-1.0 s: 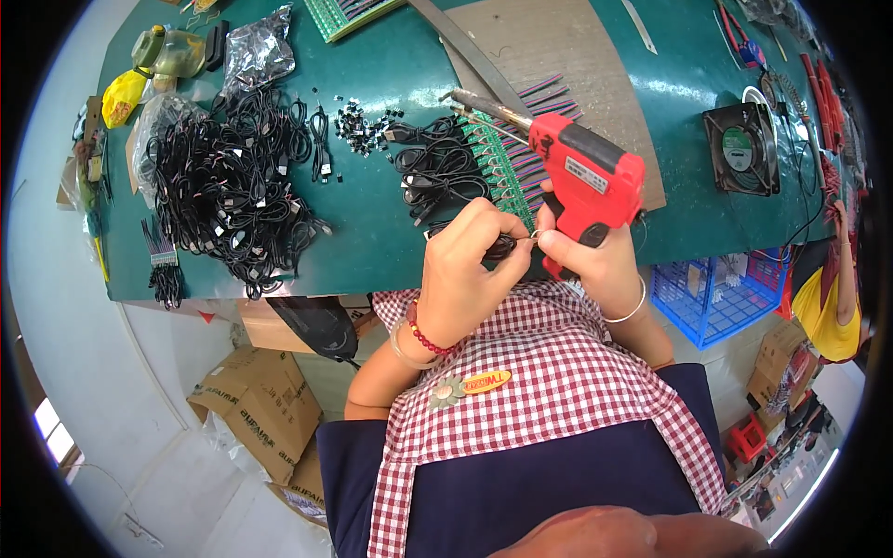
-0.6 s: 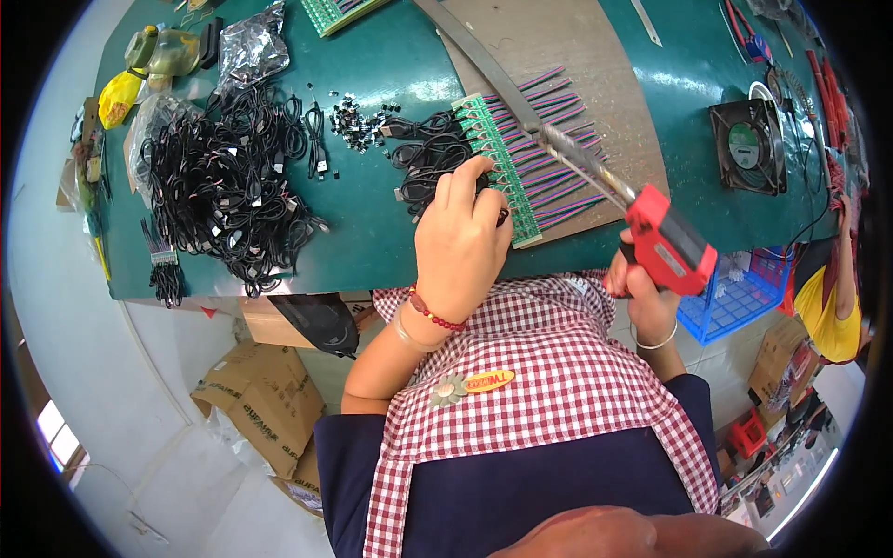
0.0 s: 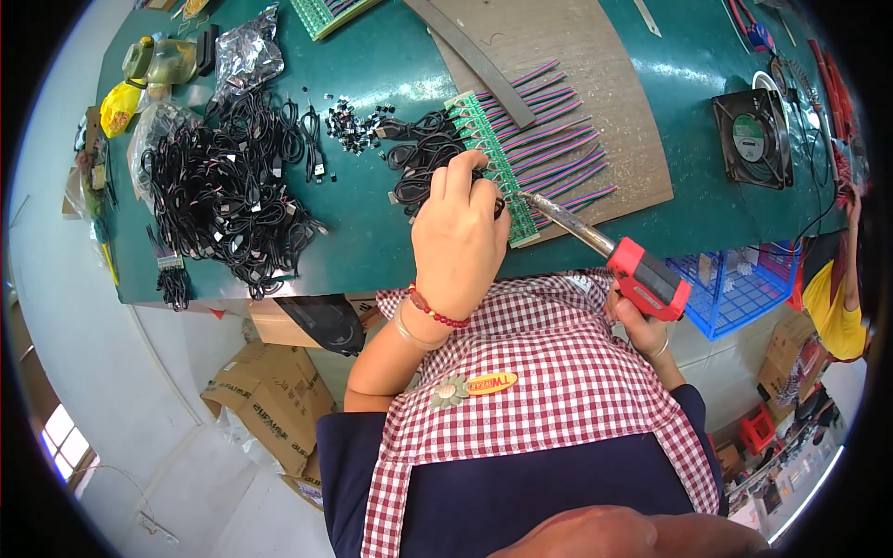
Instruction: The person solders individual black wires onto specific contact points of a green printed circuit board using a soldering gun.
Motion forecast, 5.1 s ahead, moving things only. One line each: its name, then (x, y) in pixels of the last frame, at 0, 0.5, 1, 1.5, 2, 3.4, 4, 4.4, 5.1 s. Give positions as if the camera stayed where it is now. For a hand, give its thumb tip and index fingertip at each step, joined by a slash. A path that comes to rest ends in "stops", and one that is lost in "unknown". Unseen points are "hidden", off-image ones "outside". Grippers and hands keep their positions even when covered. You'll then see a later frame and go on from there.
red soldering gun: (635, 268) (644, 276) (633, 278) (631, 284) (643, 281) (580, 154) (625, 161) stops
coiled black USB cable: (495, 204) (496, 204) hidden hidden hidden (444, 211) stops
coiled black USB cable: (313, 142) (313, 142) (313, 142) (313, 142) (313, 142) (496, 241) (513, 236) (505, 244) (500, 243)
left hand: (493, 208)/(490, 200) (494, 207)/(490, 200) (493, 206)/(491, 194) (496, 202)/(496, 191) (493, 204)/(494, 191) (500, 252)/(512, 236) (520, 238)/(514, 231) (529, 241)/(516, 231) (527, 229)/(525, 233)
right hand: (610, 309)/(609, 294) (618, 312)/(616, 305) (610, 314)/(607, 307) (607, 317)/(605, 307) (616, 315)/(610, 305) (541, 220)/(563, 170) (567, 217)/(583, 166) (574, 215)/(582, 179) (558, 232)/(575, 173)

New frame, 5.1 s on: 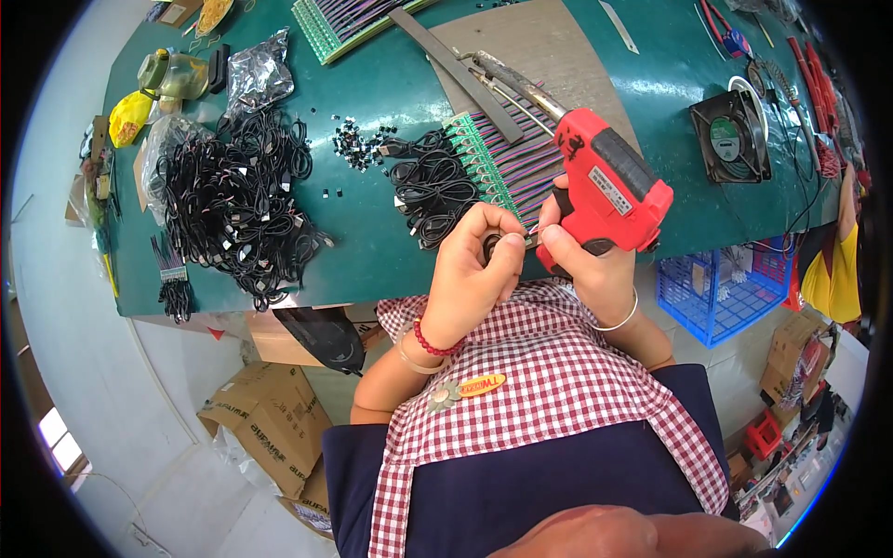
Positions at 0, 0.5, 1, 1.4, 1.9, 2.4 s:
red soldering gun: (603, 170) (602, 170) (591, 172) (622, 181) (634, 272) (626, 284)
coiled black USB cable: (494, 247) (494, 253) (517, 260) (481, 236) (474, 202) hidden
left hand: (518, 233)/(516, 237) (519, 241)/(509, 242) (531, 252)/(523, 247) (501, 230)/(499, 224) (490, 222)/(486, 218) (492, 226)/(485, 220)
right hand: (546, 234)/(559, 179) (557, 230)/(561, 191) (550, 233)/(554, 198) (579, 223)/(586, 187) (612, 307)/(613, 277) (602, 322)/(602, 302)

